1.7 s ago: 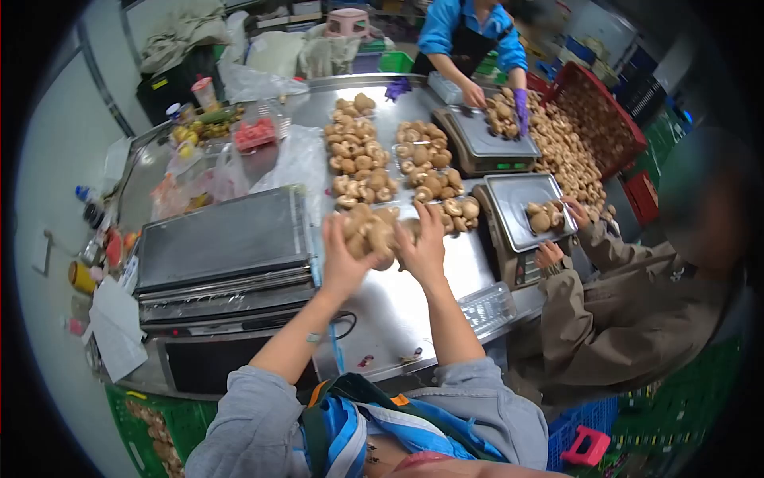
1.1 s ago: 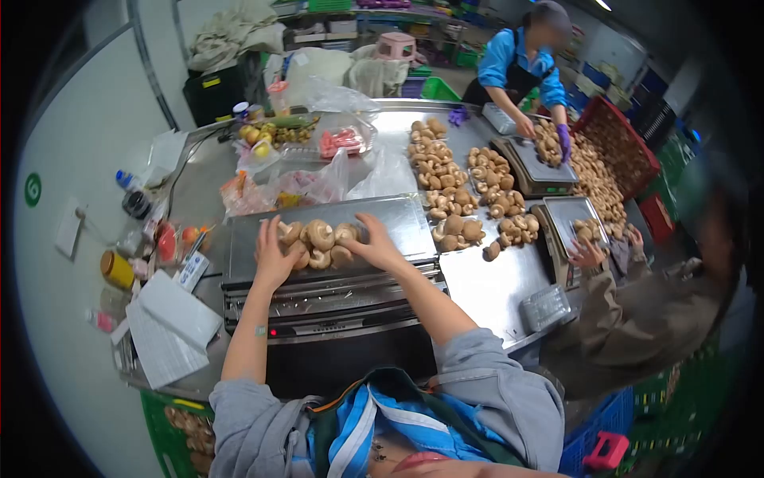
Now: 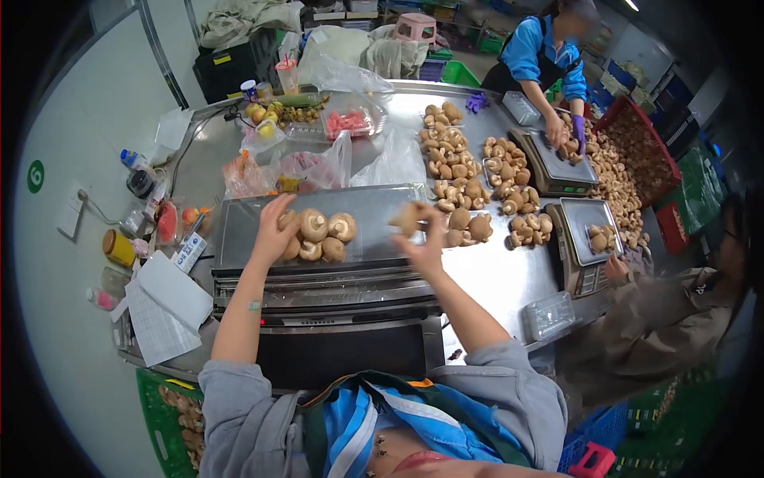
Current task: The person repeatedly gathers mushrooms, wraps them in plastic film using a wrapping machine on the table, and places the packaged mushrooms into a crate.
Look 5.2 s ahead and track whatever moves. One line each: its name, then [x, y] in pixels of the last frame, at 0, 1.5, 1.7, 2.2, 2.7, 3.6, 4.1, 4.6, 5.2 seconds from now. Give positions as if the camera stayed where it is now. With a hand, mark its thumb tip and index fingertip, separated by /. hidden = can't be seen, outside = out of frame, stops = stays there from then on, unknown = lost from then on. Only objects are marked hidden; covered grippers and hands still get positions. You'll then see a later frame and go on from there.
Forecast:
clear tray of brown mushrooms: [316, 235] [250, 250] [250, 250] [250, 250] [297, 235] [318, 353] [333, 397] [310, 451] [189, 436]
single brown mushroom: [408, 219] [263, 253] [263, 253] [263, 253] hidden hidden hidden hidden hidden
clear plastic wrapping film: [328, 293] [328, 293] [328, 293] [315, 295] [313, 223] [328, 329] [325, 289] stops
left hand: [300, 223]/[292, 198] [222, 292]/[237, 285] [223, 293]/[237, 283] [232, 300]/[236, 298] [262, 200]/[266, 195] [273, 353]/[283, 361] [299, 406]/[302, 396] [328, 460]/[326, 446] [179, 442]/[180, 441]
right hand: [391, 238]/[416, 211] [366, 256]/[363, 240] [356, 260]/[349, 244] [371, 294]/[372, 287] [326, 203]/[325, 197] [364, 336]/[362, 347] [364, 393]/[354, 399] [332, 430]/[322, 417] [219, 446]/[208, 425]

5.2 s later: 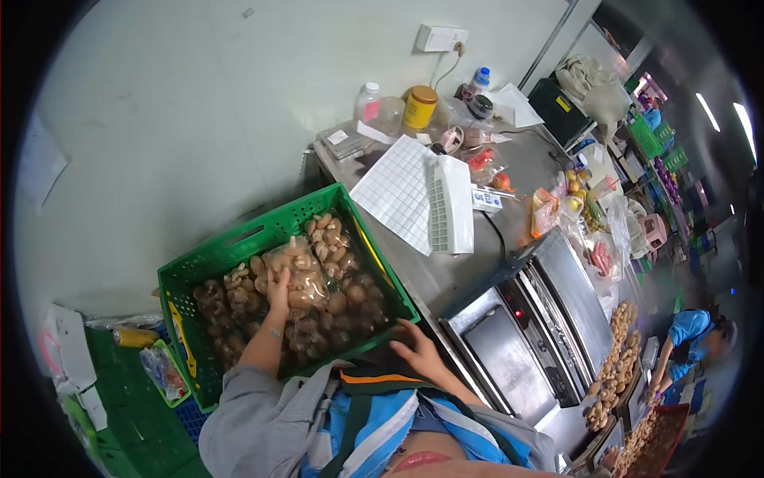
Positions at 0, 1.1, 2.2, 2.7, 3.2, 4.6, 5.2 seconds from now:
clear tray of brown mushrooms: [594, 381] [594, 381] [570, 412] [622, 387] [575, 300] [567, 312] [531, 358]
clear plastic wrapping film: [548, 336] [548, 336] [548, 336] [548, 336] [548, 336] [562, 306] [525, 348]
left hand: [286, 268]/[275, 262] [519, 356]/[524, 350] [586, 398]/[585, 383] [633, 387]/[638, 371] [590, 288]/[583, 269] [576, 277]/[574, 280] [527, 327]/[518, 338]
right hand: [392, 345]/[400, 320] [587, 406]/[588, 403] [581, 418]/[583, 423] [631, 399]/[639, 401] [593, 320]/[602, 316] [600, 320]/[596, 315] [559, 372]/[542, 378]

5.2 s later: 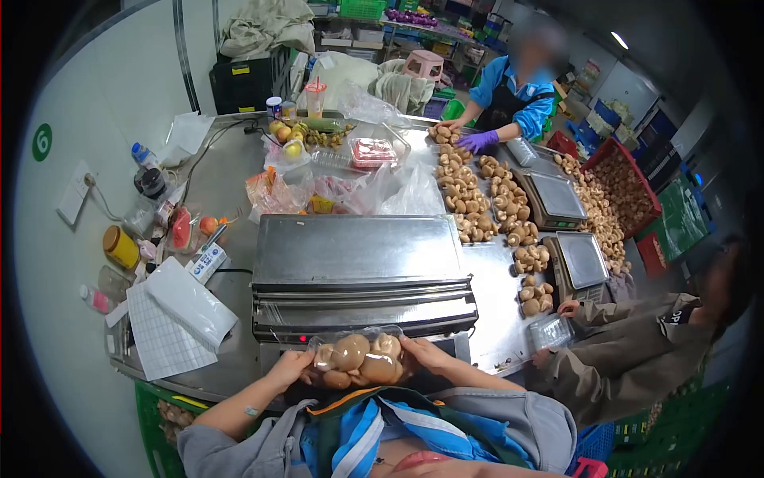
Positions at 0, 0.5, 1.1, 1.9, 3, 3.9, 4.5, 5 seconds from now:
clear tray of brown mushrooms: [357, 360] [357, 412] outside [181, 477] hidden hidden hidden hidden
clear tray of brown mushrooms: [475, 227] [475, 227] [475, 227] hidden [485, 282] [515, 258] [343, 257] [338, 256]
clear plastic wrapping film: [357, 341] [360, 309] [360, 309] [360, 309] [360, 309] [360, 309] [360, 309] [350, 305]
left hand: [312, 352]/[320, 365] [303, 406]/[313, 416] [371, 448]/[387, 441] [182, 473]/[184, 470] [493, 361]/[497, 351] [508, 259]/[491, 239] [309, 240]/[304, 231] [285, 303]/[300, 301]
right hand: [401, 340]/[396, 356] [407, 403]/[404, 412] [388, 475]/[350, 440] [247, 474]/[233, 457] [519, 270]/[525, 268] [540, 258]/[545, 247] [383, 263]/[394, 245] [417, 305]/[401, 296]

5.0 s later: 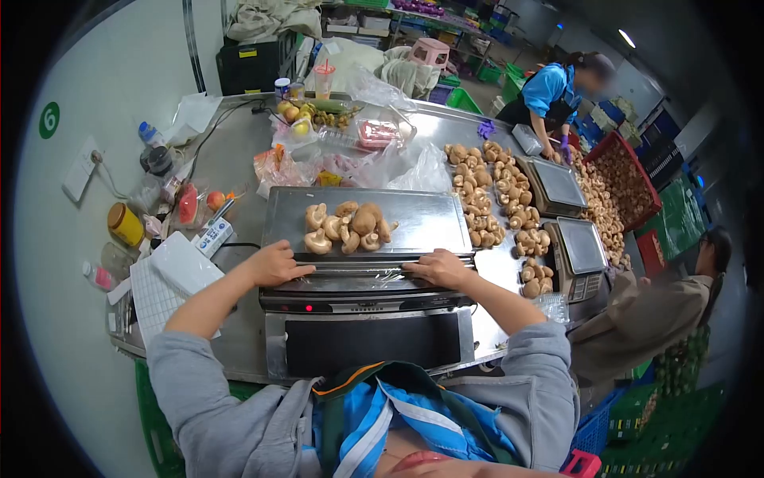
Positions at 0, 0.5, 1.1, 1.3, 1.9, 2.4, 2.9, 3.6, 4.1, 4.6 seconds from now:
clear tray of brown mushrooms: [347, 227] [347, 227] [348, 236] [347, 238] [352, 257] [362, 331] [361, 383] [400, 429] [393, 457] [284, 453]
clear plastic wrapping film: [356, 277] [346, 197] [348, 221] [346, 226] [351, 255] [358, 320] [361, 376] [397, 420] [392, 448] hidden
left hand: [294, 271]/[308, 269] [295, 160]/[301, 160] [312, 230]/[315, 210] [310, 230]/[313, 208] [311, 259]/[317, 235] [321, 323]/[327, 336] [291, 377]/[295, 394] [384, 422]/[392, 418] [377, 455]/[380, 444] outside/[253, 460]
right hand: [423, 276]/[408, 266] [402, 160]/[396, 161] [395, 229]/[394, 206] [391, 230]/[387, 211] [394, 237]/[389, 240] [411, 309]/[404, 321] [436, 363]/[436, 373] [424, 410]/[412, 404] [389, 449]/[392, 448] [285, 459]/[274, 438]

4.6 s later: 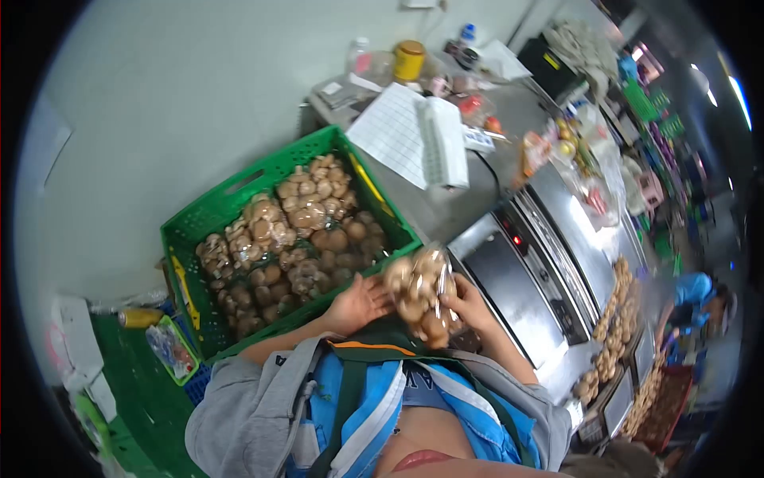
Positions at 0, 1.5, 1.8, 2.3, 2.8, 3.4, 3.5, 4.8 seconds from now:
clear tray of brown mushrooms: [588, 386] [588, 386] [586, 387] [577, 373] [573, 371] [580, 372] [582, 371] [597, 259]
left hand: [358, 273]/[389, 274] [500, 265]/[503, 262] [573, 343]/[574, 343] [582, 374]/[590, 348] stops
right hand: [440, 297]/[436, 278] [579, 383]/[580, 381] [603, 396]/[604, 399] [594, 377]/[595, 382] [597, 366]/[599, 370] [599, 375]/[598, 377] [594, 374]/[598, 374] [609, 274]/[619, 272]

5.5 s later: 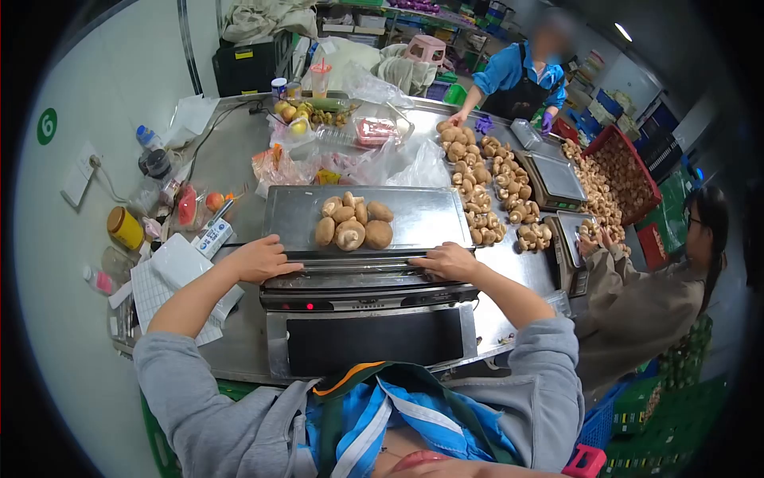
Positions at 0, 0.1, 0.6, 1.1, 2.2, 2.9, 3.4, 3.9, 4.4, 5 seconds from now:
clear tray of brown mushrooms: [353, 222] [353, 222] [353, 222] [354, 229] [369, 385] [387, 413] [193, 469] [205, 465] hidden hidden
clear plastic wrapping film: [356, 274] [352, 275] [370, 232] [347, 224] [370, 377] hidden hidden hidden [364, 280] [364, 280]
left hand: [278, 269]/[299, 265] [276, 272]/[295, 265] [261, 191]/[275, 196] [318, 208]/[322, 208] [315, 390]/[321, 397] [359, 416]/[381, 409] outside outside [243, 390]/[244, 384] [508, 322]/[508, 306]
right hand: [429, 271]/[417, 262] [413, 271]/[410, 265] [480, 195]/[473, 206] [391, 211]/[387, 212] [418, 377]/[416, 387] [405, 427]/[383, 401] [277, 444]/[259, 421] [283, 447]/[279, 437] [381, 400]/[380, 390] [522, 304]/[519, 300]

